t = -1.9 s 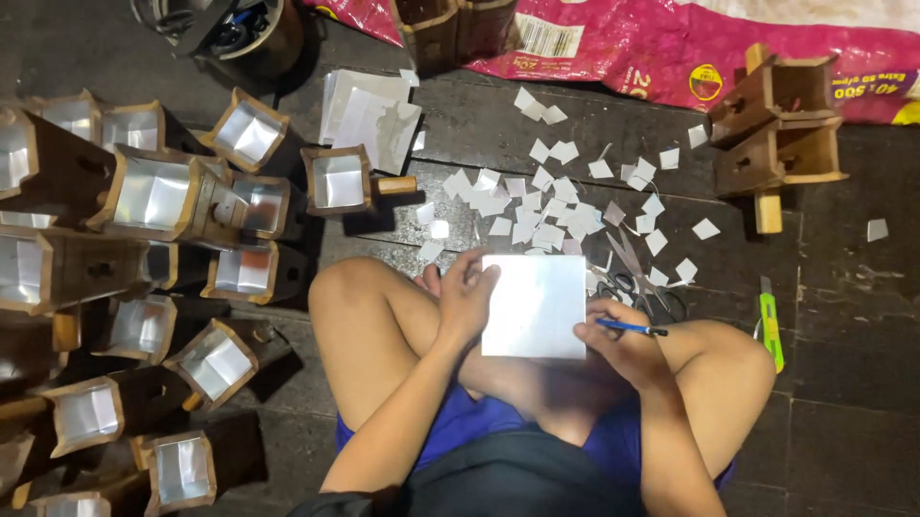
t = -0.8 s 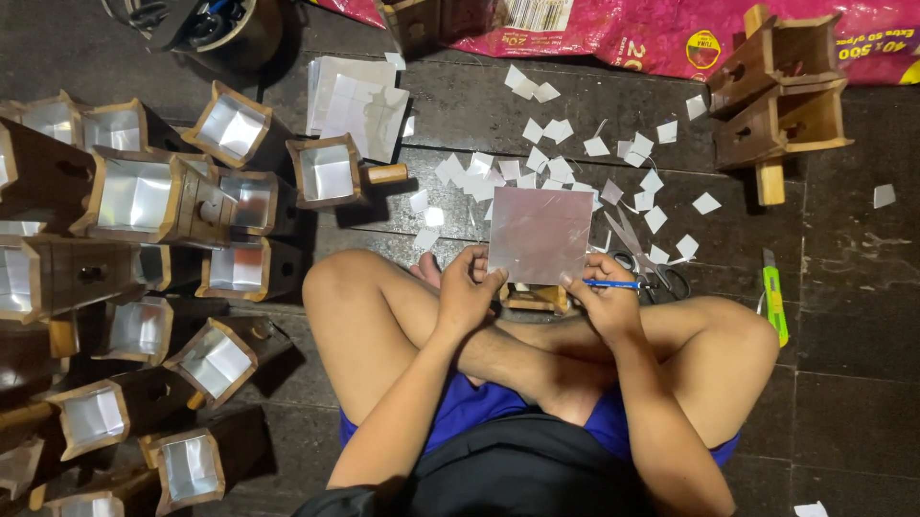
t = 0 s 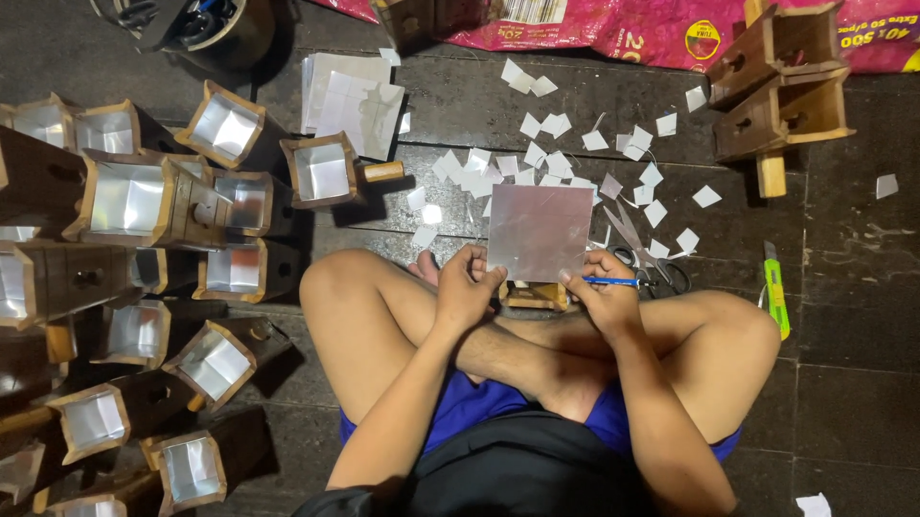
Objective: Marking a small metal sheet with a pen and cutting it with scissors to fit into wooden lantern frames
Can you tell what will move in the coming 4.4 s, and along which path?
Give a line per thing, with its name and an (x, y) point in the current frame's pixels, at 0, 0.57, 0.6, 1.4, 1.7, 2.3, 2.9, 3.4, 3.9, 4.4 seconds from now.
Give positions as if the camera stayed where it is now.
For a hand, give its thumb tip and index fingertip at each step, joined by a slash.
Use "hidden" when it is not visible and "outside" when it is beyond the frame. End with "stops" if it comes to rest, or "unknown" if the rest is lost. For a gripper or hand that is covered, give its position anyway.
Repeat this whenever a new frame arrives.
blue pen: (614, 281) (618, 323) (612, 324) (603, 313) (603, 312) (604, 310) (607, 307) (606, 308) (563, 307) (547, 305)
right hand: (565, 276)/(576, 259) (583, 286)/(591, 291) (577, 289)/(585, 294) (568, 287)/(572, 294) (569, 287)/(573, 294) (571, 285)/(572, 290) (570, 285)/(573, 288) (566, 285)/(569, 290) (525, 287)/(526, 291) (516, 287)/(516, 291)

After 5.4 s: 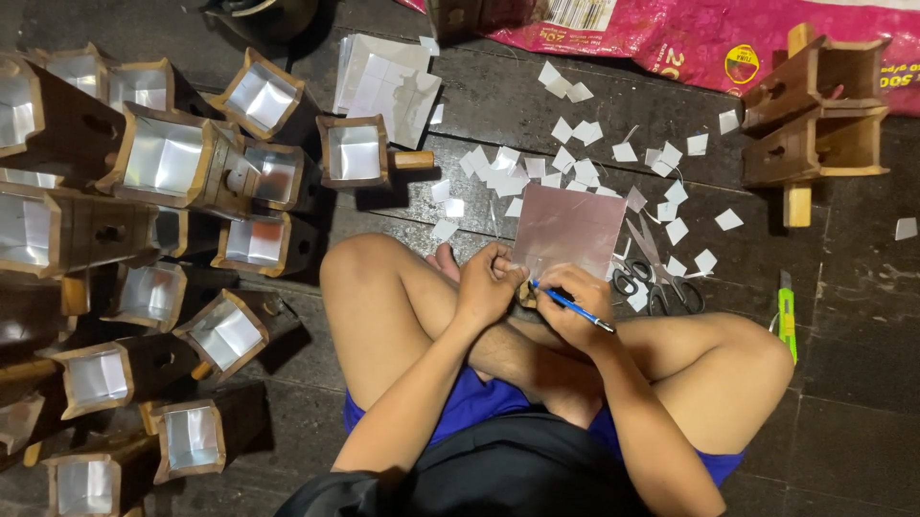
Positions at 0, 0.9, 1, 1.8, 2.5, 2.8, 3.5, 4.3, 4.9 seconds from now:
square metal sheet: (568, 236) (554, 231) (554, 232) (586, 108) (599, 42) (581, 21) (571, 33) (584, 48) (591, 41)
blue pen: (571, 304) (546, 227) stops
black-handled scissors: (658, 269) (656, 254) (660, 251) (641, 240) (633, 234) (653, 188) (594, 157) stops
left hand: (523, 270)/(516, 261) (507, 255)/(510, 250) (508, 257)/(511, 255) (562, 149)/(548, 131) (580, 92)/(566, 91) (576, 63)/(564, 67) (560, 72)/(558, 69) (591, 86)/(577, 91) (598, 77)/(589, 84)
right hand: (539, 286)/(540, 290) (637, 265)/(677, 241) (647, 258)/(683, 242) (630, 271)/(642, 260) (633, 266)/(639, 245) (655, 170)/(659, 159) (581, 182)/(575, 163) (593, 160)/(575, 178) (600, 160)/(575, 180)

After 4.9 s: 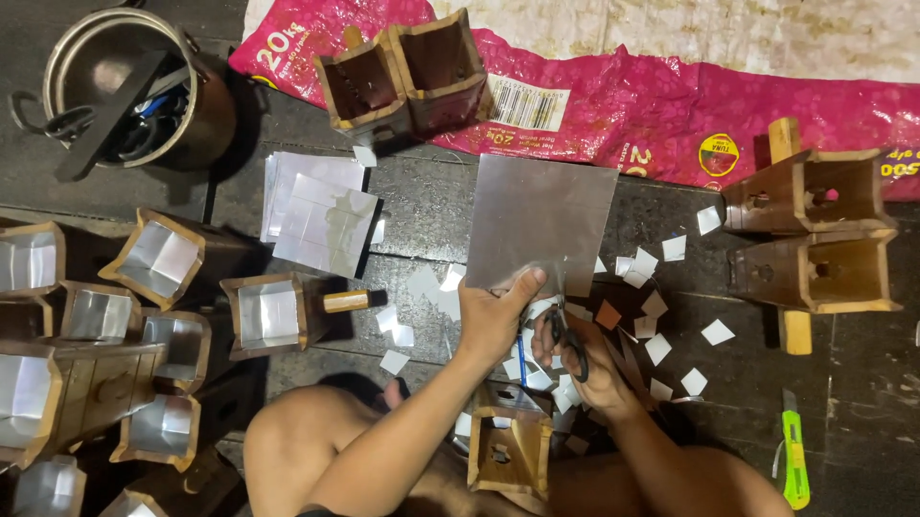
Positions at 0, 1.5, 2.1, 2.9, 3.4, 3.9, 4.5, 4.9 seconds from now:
square metal sheet: (540, 225) (542, 231) (540, 229) (543, 232) (544, 233) (529, 233) (479, 193) (523, 195)
left hand: (552, 274)/(543, 270) (545, 282)/(540, 281) (546, 278)/(542, 277) (548, 280)/(543, 282) (547, 281)/(542, 283) (551, 287)/(544, 286) (498, 236)/(497, 259) (510, 252)/(502, 239)
right hand: (567, 352)/(543, 354) (560, 349)/(551, 364) (555, 344)/(558, 365) (562, 351)/(560, 371) (557, 346)/(560, 369) (547, 350)/(541, 367) (552, 361)/(541, 372) (544, 353)/(541, 370)

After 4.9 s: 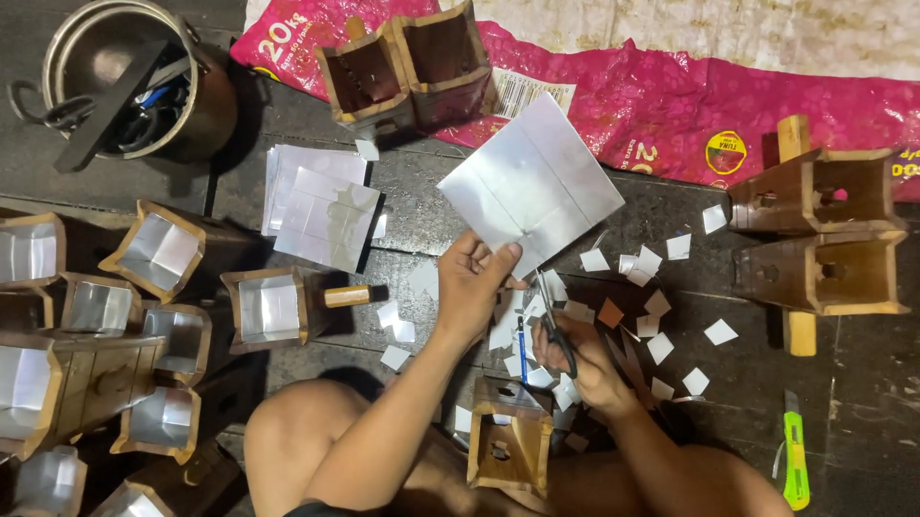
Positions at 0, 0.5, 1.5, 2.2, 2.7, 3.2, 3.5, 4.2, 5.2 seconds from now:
square metal sheet: (530, 187) (566, 207) (568, 213) (566, 209) (563, 207) (564, 207) (570, 213) (565, 209) (601, 250)
black-handled scissors: (552, 322) (558, 316) (557, 317) (556, 316) (556, 315) (558, 316) (561, 315) (562, 315) (643, 296)
left hand: (516, 245)/(508, 232) (530, 263)/(530, 252) (534, 262)/(534, 253) (532, 261)/(532, 250) (530, 258)/(528, 252) (532, 259)/(530, 252) (538, 266)/(536, 260) (537, 264)/(537, 256) (557, 289)/(547, 258)
right hand: (548, 346)/(545, 364) (553, 340)/(545, 355) (552, 340)/(542, 352) (551, 339)/(553, 368) (548, 337)/(559, 367) (551, 339)/(560, 364) (555, 334)/(564, 363) (553, 334)/(563, 361) (620, 293)/(661, 291)

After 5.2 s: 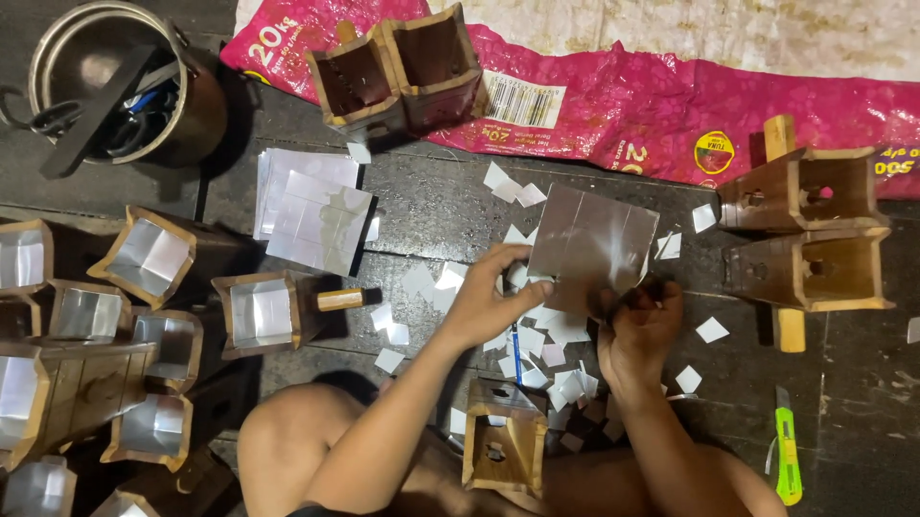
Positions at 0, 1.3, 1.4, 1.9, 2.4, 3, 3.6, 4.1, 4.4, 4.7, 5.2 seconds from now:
square metal sheet: (592, 250) (528, 218) (529, 219) (536, 219) (531, 220) (527, 219) (539, 225) (540, 224) (533, 225) (505, 208) (560, 215)
black-handled scissors: (635, 294) (555, 316) (556, 317) (559, 314) (555, 316) (554, 315) (560, 320) (560, 319) (560, 321) (549, 328) (547, 322)
left hand: (549, 290)/(539, 259) (522, 268)/(518, 262) (525, 268)/(522, 262) (524, 273)/(524, 260) (527, 271)/(521, 259) (519, 268)/(518, 258) (529, 277)/(528, 266) (527, 278)/(524, 267) (535, 273)/(528, 266) (509, 256)/(498, 251) (515, 265)/(482, 212)
right hand: (612, 292)/(653, 289) (553, 337)/(544, 351) (556, 334)/(546, 349) (562, 336)/(543, 350) (553, 335)/(542, 352) (549, 335)/(554, 362) (555, 332)/(556, 358) (552, 331)/(555, 359) (554, 334)/(558, 358) (546, 347)/(532, 359) (545, 345)/(540, 359)

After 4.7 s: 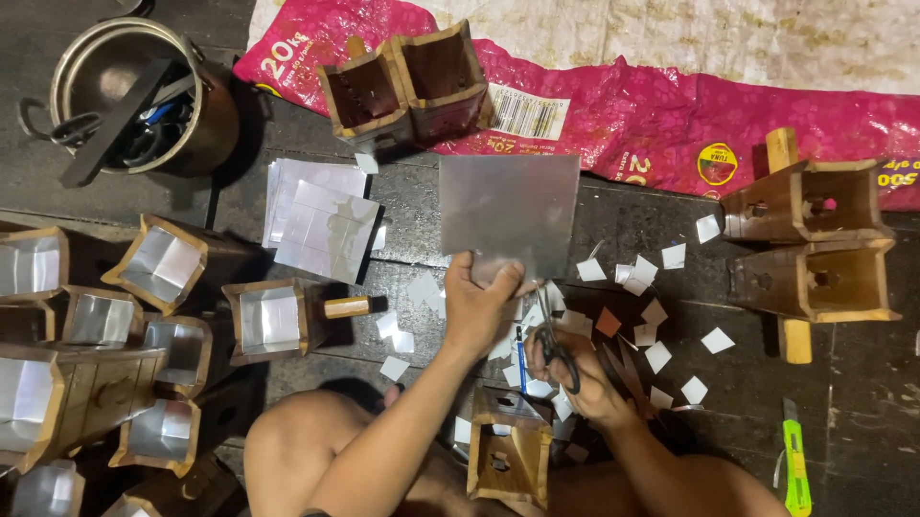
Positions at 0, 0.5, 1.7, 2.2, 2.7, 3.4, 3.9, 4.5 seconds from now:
square metal sheet: (507, 218) (561, 225) (567, 216) (565, 217) (561, 215) (576, 223) (575, 223) (574, 232)
left hand: (512, 265)/(500, 260) (518, 273)/(486, 222) (524, 272)/(521, 257) (522, 272)/(518, 258) (522, 273)/(515, 259) (532, 278)/(526, 263) (533, 277)/(528, 263) (525, 273)/(524, 265)
right hand: (548, 355)/(533, 367) (547, 353)/(541, 367) (550, 342)/(541, 362) (548, 344)/(549, 371) (549, 349)/(556, 375) (555, 342)/(548, 364) (550, 342)/(551, 367) (552, 351)/(554, 377)

